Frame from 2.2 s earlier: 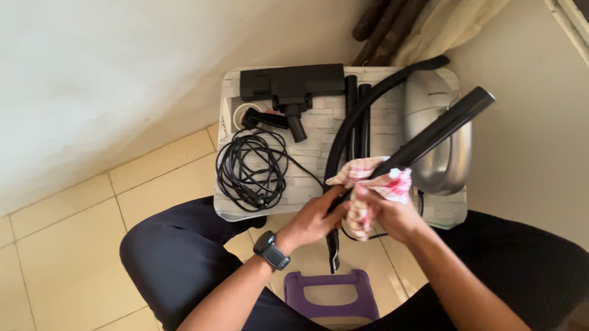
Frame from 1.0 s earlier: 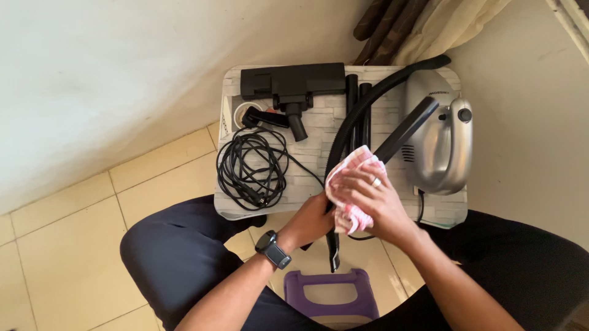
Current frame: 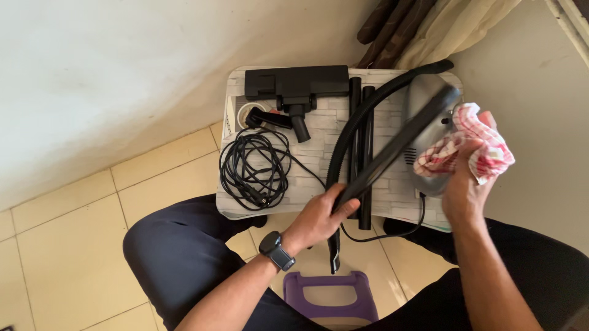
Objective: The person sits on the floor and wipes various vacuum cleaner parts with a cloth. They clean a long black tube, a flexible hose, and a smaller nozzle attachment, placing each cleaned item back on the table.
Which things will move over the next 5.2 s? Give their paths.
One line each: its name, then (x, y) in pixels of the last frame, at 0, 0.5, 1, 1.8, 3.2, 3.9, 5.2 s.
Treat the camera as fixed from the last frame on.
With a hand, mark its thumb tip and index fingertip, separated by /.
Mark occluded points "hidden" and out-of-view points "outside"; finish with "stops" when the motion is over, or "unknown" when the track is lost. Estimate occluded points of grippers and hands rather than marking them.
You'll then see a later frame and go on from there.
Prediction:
red and white checkered cloth: (467, 147) (376, 184) (459, 152) (410, 196) (340, 233) (389, 223) (377, 189)
long black extension tube: (385, 161) (393, 162) (408, 180) (323, 164) (329, 175) (368, 185) (359, 157)
left hand: (357, 203)/(350, 196) (356, 201)/(358, 195) (371, 212)/(367, 209) (295, 165)/(294, 140) (321, 167)/(332, 174) (337, 196)/(318, 173) (336, 186)/(325, 179)
right hand: (467, 137)/(472, 120) (364, 177)/(359, 174) (463, 136)/(440, 158) (391, 198)/(375, 177) (322, 235)/(324, 221) (370, 217)/(377, 221) (369, 182)/(375, 170)

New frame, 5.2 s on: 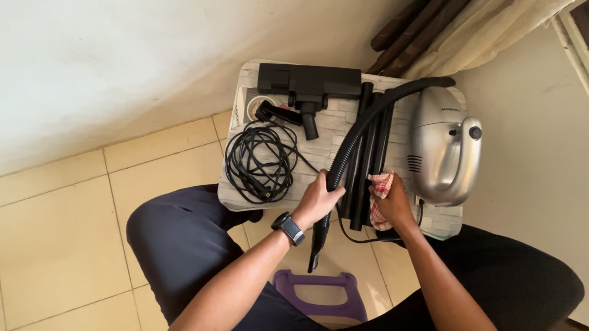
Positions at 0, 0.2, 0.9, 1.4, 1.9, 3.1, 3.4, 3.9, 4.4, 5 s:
red and white checkered cloth: (380, 193) (394, 180) (416, 185) (352, 233) (343, 243) (393, 179) (400, 179) (400, 182) (406, 177) (423, 174)
long black extension tube: (379, 156) (394, 150) stops
black flexible ribbed hose: (352, 138) (348, 139) (421, 133) (334, 173) (308, 174) (355, 196) (359, 203) (360, 201) (362, 204) (370, 210)
left hand: (343, 186)/(332, 178) (345, 175)/(336, 173) (370, 236)/(368, 218) (331, 163)/(340, 153) (310, 145)/(313, 149) (353, 192)/(349, 190) (358, 192)/(361, 199) (371, 207)/(358, 194) (372, 211)/(363, 205) (378, 223)/(361, 215)
right hand: (373, 186)/(380, 174) (387, 169)/(393, 166) (393, 189)/(394, 156) (329, 245)/(321, 212) (320, 230)/(315, 238) (386, 183)/(375, 192) (384, 189)/(377, 188) (386, 189)/(384, 182) (415, 181)/(394, 176) (441, 160)/(420, 175)

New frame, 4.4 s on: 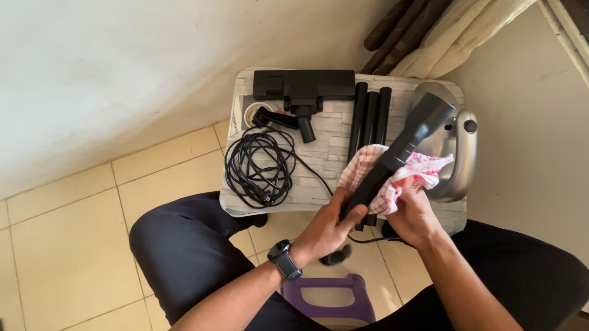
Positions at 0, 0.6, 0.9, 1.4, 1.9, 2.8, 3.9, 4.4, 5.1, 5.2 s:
red and white checkered cloth: (398, 175) (414, 171) (419, 170) (439, 168) (403, 180) (407, 189) (393, 187) (400, 193) (397, 195) (403, 195)
black flexible ribbed hose: (354, 204) (363, 210) (362, 210) (363, 212) (349, 212) (353, 222) (354, 220) (359, 231) (327, 224) (327, 227)
left hand: (364, 210)/(357, 204) (371, 222)/(356, 215) (369, 219)/(354, 213) (370, 227)/(354, 217) (371, 218)/(352, 194) (373, 230)/(367, 235) (367, 226)/(357, 207) (371, 247)/(364, 242) (357, 221)/(353, 201) (362, 228)/(358, 215)
right hand: (407, 178)/(386, 174) (432, 155)/(412, 172) (419, 165)/(416, 166) (446, 156)/(426, 164) (388, 175)/(376, 170) (408, 204)/(372, 196) (376, 187)/(374, 180) (378, 205)/(374, 194) (366, 200)/(367, 189) (374, 207)/(373, 192)

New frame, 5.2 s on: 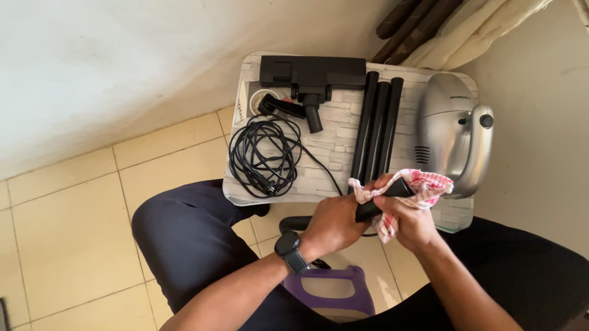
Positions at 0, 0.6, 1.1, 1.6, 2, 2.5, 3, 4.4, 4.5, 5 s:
red and white checkered cloth: (410, 191) (415, 199) (424, 220) (417, 186) (419, 199) (411, 194) (410, 186) (410, 190) (409, 194) (410, 196)
black flexible ribbed hose: (331, 222) (360, 219) (380, 257) (364, 218) (351, 255) (359, 222) (358, 219) (341, 269) (341, 273) (303, 222)
left hand: (367, 224)/(363, 210) (376, 230)/(374, 203) (389, 271)/(391, 263) (381, 228)/(368, 202) (382, 256)/(374, 258) (374, 238)/(372, 223) (377, 231)/(372, 211) (384, 251)/(385, 249) (385, 256)/(384, 256) (376, 226)/(364, 203)
right hand: (379, 203)/(379, 188) (378, 210)/(380, 197) (402, 248)/(399, 234) (391, 190)/(390, 182) (402, 213)/(396, 198) (388, 205)/(385, 191) (388, 195)/(385, 182) (399, 200)/(389, 185) (401, 204)/(390, 189) (382, 201)/(385, 187)

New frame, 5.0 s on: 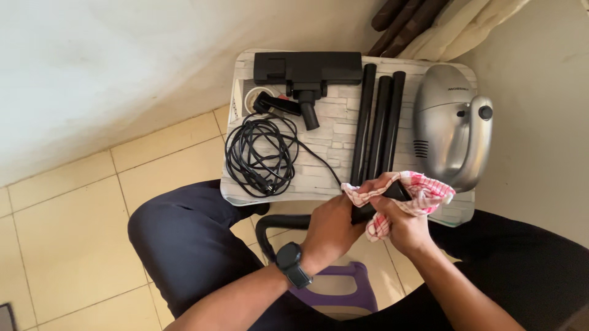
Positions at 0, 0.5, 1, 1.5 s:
red and white checkered cloth: (407, 193) (405, 202) (402, 191) (411, 173)
black flexible ribbed hose: (299, 222) (339, 274) (323, 232) (334, 259)
left hand: (373, 224)/(361, 201) (386, 264)/(371, 266) (378, 228)/(377, 206) (385, 219)/(376, 209)
right hand: (379, 198)/(381, 184) (395, 219)/(385, 205) (375, 203)/(375, 189) (393, 178)/(385, 177)

